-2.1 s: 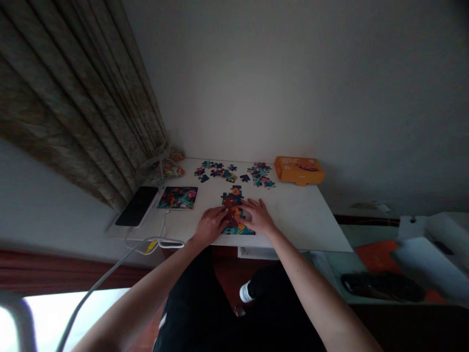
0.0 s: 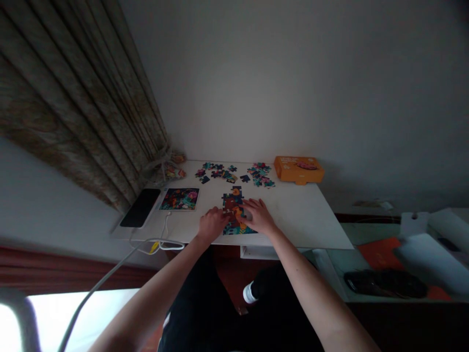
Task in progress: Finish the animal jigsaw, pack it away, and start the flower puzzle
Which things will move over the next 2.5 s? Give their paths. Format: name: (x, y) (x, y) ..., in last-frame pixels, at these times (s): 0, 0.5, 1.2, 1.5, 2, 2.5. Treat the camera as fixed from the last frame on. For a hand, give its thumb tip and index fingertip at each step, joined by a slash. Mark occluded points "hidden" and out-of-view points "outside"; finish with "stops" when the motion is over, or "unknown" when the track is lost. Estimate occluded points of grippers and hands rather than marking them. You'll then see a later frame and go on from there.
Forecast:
left hand: (227, 216)/(223, 219) (229, 220)/(232, 212) (230, 223)/(235, 215) (230, 227)/(235, 216) (233, 229)/(235, 216) (233, 230)/(237, 214)

